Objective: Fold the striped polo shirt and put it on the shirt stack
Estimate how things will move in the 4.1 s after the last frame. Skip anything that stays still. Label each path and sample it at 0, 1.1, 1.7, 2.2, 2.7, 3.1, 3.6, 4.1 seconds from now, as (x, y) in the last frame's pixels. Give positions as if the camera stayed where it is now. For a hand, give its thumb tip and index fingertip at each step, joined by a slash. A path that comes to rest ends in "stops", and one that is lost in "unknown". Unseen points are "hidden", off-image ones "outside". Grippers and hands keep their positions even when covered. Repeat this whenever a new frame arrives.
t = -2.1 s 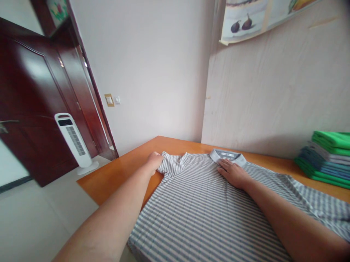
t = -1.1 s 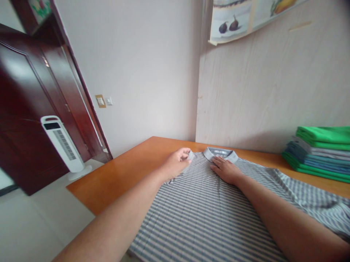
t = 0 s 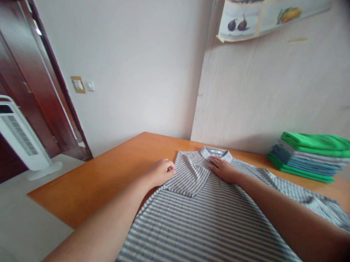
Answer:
striped polo shirt: (207, 210) (207, 211) (201, 215) (202, 217) (201, 218) (203, 211) (202, 213) (202, 210)
left hand: (174, 171)/(176, 172) (176, 183)/(179, 174) (171, 178)/(176, 177) (169, 178)/(175, 175) (169, 175)/(174, 177) (171, 170)/(175, 171) (168, 179)/(174, 179) (171, 178)/(176, 177)
right hand: (210, 166)/(209, 160) (212, 168)/(213, 168) (172, 192)/(175, 189) (167, 184)/(167, 187) (166, 191)/(161, 192) (180, 168)/(182, 174) (180, 185)/(180, 190) (193, 161)/(191, 161)

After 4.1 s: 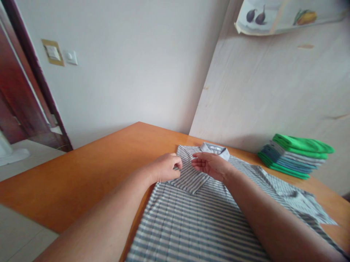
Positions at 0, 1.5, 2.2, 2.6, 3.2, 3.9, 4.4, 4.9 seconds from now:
left hand: (174, 173)/(179, 171) (173, 178)/(167, 175) (174, 182)/(166, 176) (164, 169)/(162, 174) (164, 161)/(161, 160) (156, 149)/(155, 149) (169, 153)/(170, 156) (183, 171)/(182, 161)
right hand: (197, 156)/(195, 156) (186, 145)/(186, 145) (183, 141)/(182, 141) (174, 152)/(175, 147) (164, 159)/(172, 151) (156, 166)/(166, 155) (180, 193)/(178, 171) (179, 217)/(178, 183)

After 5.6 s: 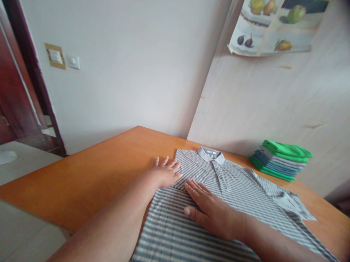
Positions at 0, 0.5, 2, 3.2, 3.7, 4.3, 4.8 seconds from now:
right hand: (188, 213)/(186, 184) (198, 182)/(201, 170) (197, 156)/(195, 157) (185, 143)/(183, 144) (184, 145)/(183, 145) (180, 145)/(178, 146) (179, 148)/(177, 151)

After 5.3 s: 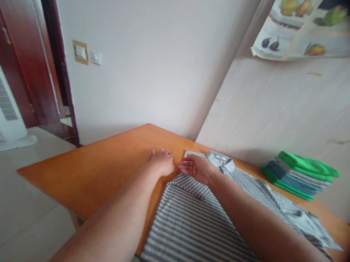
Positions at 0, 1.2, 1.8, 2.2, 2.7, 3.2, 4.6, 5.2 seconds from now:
left hand: (172, 162)/(173, 155) (189, 171)/(183, 159) (189, 170)/(185, 161) (193, 178)/(192, 170) (194, 174)/(192, 172) (202, 177)/(199, 170) (207, 171)/(202, 167) (201, 161)/(192, 155)
right hand: (186, 158)/(184, 160) (198, 178)/(194, 180) (231, 180)/(232, 188) (241, 197)/(237, 197) stops

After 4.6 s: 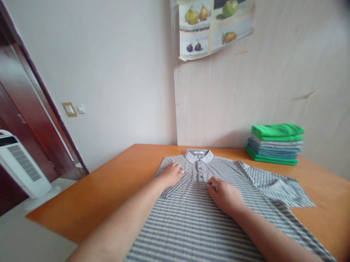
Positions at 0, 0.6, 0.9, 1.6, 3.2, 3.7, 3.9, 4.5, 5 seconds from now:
striped polo shirt: (199, 207) (199, 207) (199, 207) (199, 207) (206, 206) (204, 205) stops
left hand: (183, 171)/(181, 169) (179, 164)/(173, 160) (179, 165)/(171, 160) (186, 168)/(175, 161) (223, 193)/(212, 178) unknown
right hand: (210, 185)/(210, 187) (210, 185)/(210, 187) (209, 185)/(209, 187) (210, 184)/(209, 186) (295, 180)/(301, 185) (287, 187)/(289, 189) (298, 190)/(302, 193) (299, 183)/(309, 193) (288, 167)/(290, 171)

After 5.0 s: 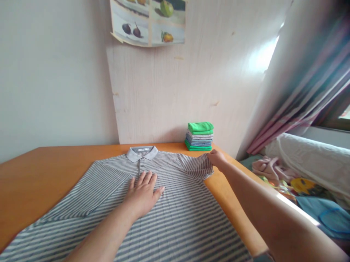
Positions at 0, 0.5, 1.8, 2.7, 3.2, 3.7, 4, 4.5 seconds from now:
striped polo shirt: (150, 202) (147, 206) (148, 206) (150, 215) (150, 214) (151, 213) (150, 213) (147, 212)
left hand: (162, 188)/(155, 175) (163, 187)/(156, 176) (162, 187)/(156, 176) (175, 188)/(173, 183) (177, 179)/(177, 178) (175, 175)/(178, 175) (180, 185)/(179, 184) (157, 167)/(155, 169)
right hand: (206, 154)/(207, 157) (189, 144)/(190, 145) (192, 176)/(194, 177) (194, 182)/(194, 182) (192, 178)/(197, 180) (196, 183)/(193, 183) (191, 179)/(196, 183) (190, 182)/(190, 183)

